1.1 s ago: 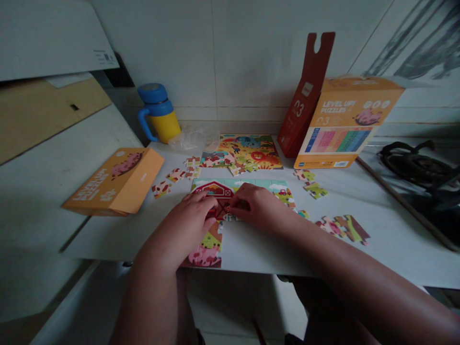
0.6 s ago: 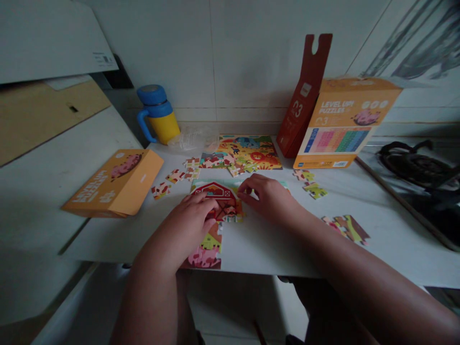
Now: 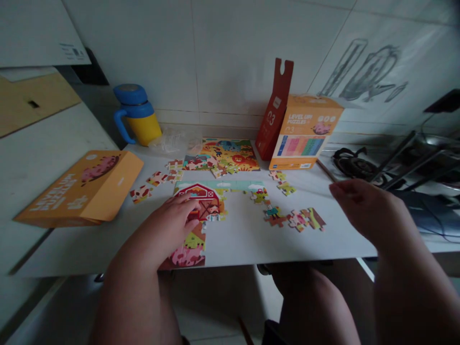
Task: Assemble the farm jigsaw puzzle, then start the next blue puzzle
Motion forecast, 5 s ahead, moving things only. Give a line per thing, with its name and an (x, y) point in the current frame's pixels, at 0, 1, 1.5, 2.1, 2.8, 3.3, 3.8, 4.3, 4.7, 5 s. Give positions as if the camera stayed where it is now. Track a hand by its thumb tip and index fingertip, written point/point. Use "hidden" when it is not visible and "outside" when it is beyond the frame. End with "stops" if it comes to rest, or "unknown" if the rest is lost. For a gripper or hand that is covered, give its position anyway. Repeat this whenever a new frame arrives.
cow head and yellow hay puzzle piece: (297, 220) (300, 220) (302, 231) (303, 229) (282, 223) (265, 218) (244, 213) (232, 210) stops
brown-spotted cow body puzzle piece: (141, 194) (141, 194) (141, 194) (145, 193) (148, 204) (147, 206) (148, 205) (147, 207) stops
left hand: (196, 219)/(202, 209) (188, 218)/(197, 207) (151, 213)/(155, 213) (147, 202)/(151, 192) (148, 206)/(150, 201) (146, 207)/(148, 202) (146, 208)/(146, 206) (146, 209)/(146, 206) (145, 211)/(143, 212) (146, 212)/(140, 214)
right hand: (330, 189)/(332, 192) (302, 220)/(290, 212) (309, 238)/(304, 232) (303, 235)/(312, 229) unknown

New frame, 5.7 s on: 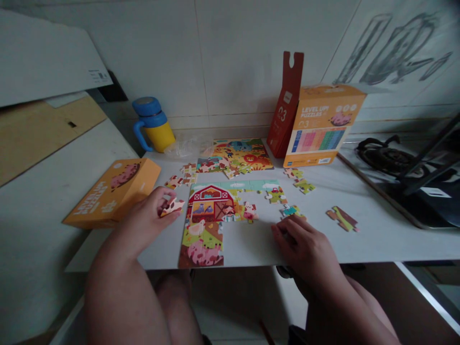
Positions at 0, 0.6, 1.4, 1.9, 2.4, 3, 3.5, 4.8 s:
brown-spotted cow body puzzle piece: (172, 206) (212, 198) (266, 215) (264, 215) (269, 194) (267, 195) (263, 196) (261, 197)
cream cow puzzle piece: (174, 181) (174, 181) (174, 181) (176, 182) (171, 182) (190, 185) (224, 204) (225, 199)
left hand: (181, 209)/(175, 198) (214, 199)/(206, 200) (170, 195)/(169, 201) (177, 183)/(168, 184) (177, 187)/(166, 189) (192, 182)/(184, 174) (223, 203)/(219, 192) (221, 200)/(220, 189)
right hand: (277, 230)/(278, 236) (293, 221)/(292, 218) (273, 218)/(273, 225) (274, 219)/(273, 224) (279, 197)/(276, 200) (275, 196)/(273, 198) (267, 198)/(267, 201) (266, 200)/(267, 202)

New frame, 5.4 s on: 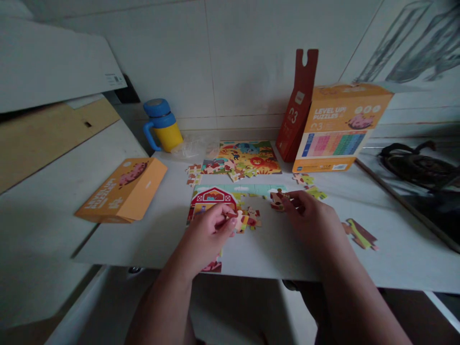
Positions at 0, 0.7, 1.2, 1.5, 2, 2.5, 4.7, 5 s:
brown-spotted cow body puzzle piece: (278, 200) (277, 200) (271, 204) (270, 205) (270, 206) (257, 223) (348, 209) (348, 209)
cream cow puzzle piece: (240, 222) (260, 237) (246, 246) (213, 241) (191, 238) stops
teal farmer trousers puzzle piece: hidden hidden hidden hidden hidden hidden (305, 222) (237, 237)
left hand: (239, 218)/(236, 219) (257, 240)/(259, 231) (242, 247)/(244, 240) (210, 241)/(210, 236) (166, 255)/(160, 267) (208, 311)/(215, 283) outside (205, 313)/(207, 314)
right hand: (281, 198)/(284, 201) (281, 198)/(283, 199) (277, 204)/(276, 201) (276, 204)/(275, 203) (276, 205)/(275, 204) (263, 226)/(258, 223) (296, 229)/(300, 219) (239, 230)/(232, 225)

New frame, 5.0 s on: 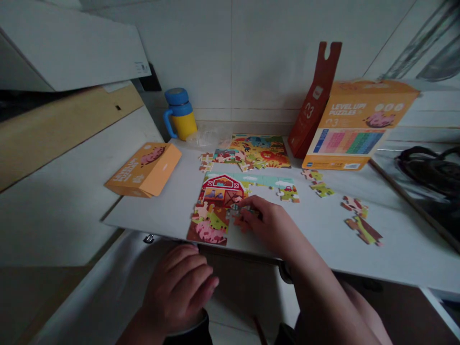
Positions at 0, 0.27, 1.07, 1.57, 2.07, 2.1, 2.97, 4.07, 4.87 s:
teal farmer trousers puzzle piece: (243, 218) (236, 215) (235, 212) (236, 213) (239, 216) stops
green grass puzzle piece: (321, 190) (321, 190) (321, 190) (321, 190) (324, 189) (323, 189) (321, 195) (271, 181) (273, 189)
left hand: (211, 272)/(214, 272) (223, 197)/(221, 206) stops
right hand: (245, 211)/(239, 207) (237, 212)/(229, 211) (232, 212)/(234, 201) (241, 217)/(239, 213) (323, 192)/(327, 184) (322, 193)/(326, 187) (314, 195)/(315, 195) (274, 178)/(276, 184) (278, 188)/(280, 184)

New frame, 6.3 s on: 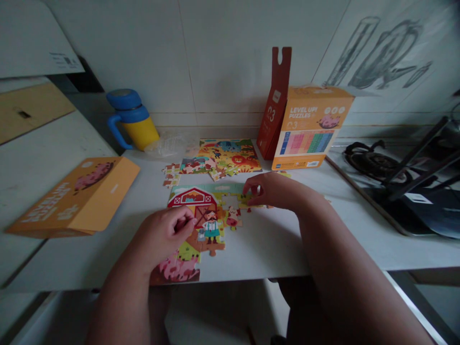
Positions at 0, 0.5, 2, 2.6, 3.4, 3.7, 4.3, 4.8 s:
brown and green striped puzzle piece: hidden (332, 226) (227, 199) (234, 201) (231, 198) (233, 198) (240, 197) (239, 206)
right hand: (250, 206)/(247, 198) (301, 181)/(302, 182) (232, 198)/(228, 194) (236, 200)/(236, 198) (235, 198)/(231, 197) (234, 202)/(236, 199) (233, 189)/(240, 195) (234, 199)/(238, 199)

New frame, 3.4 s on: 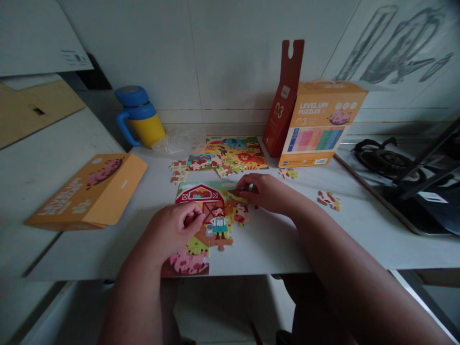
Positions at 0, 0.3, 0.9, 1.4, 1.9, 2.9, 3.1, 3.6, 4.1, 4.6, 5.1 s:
brown-spotted cow body puzzle piece: (328, 200) (328, 200) (328, 200) (328, 200) (328, 200) (328, 200) (328, 200) (329, 199) (294, 190) (256, 189) (262, 194)
brown and green striped puzzle piece: (239, 195) (241, 194) (247, 194) (247, 202) (223, 262) stops
left hand: (203, 217)/(200, 222) (203, 217)/(200, 222) (202, 217)/(201, 222) (202, 217)/(199, 223) (202, 217)/(200, 222) (202, 217)/(199, 223) (203, 217)/(199, 223) (204, 216)/(201, 222) (198, 211)/(196, 215) (179, 199)/(177, 204) (184, 202)/(181, 207)
right hand: (242, 195)/(238, 194) (242, 199)/(244, 195) (241, 185)/(247, 192) (241, 195)/(245, 196) (223, 257)/(219, 259) (228, 275)/(217, 247) (286, 222)/(283, 215) (323, 202)/(335, 203) (291, 184)/(298, 188) (252, 182)/(257, 185) (260, 185)/(266, 186)

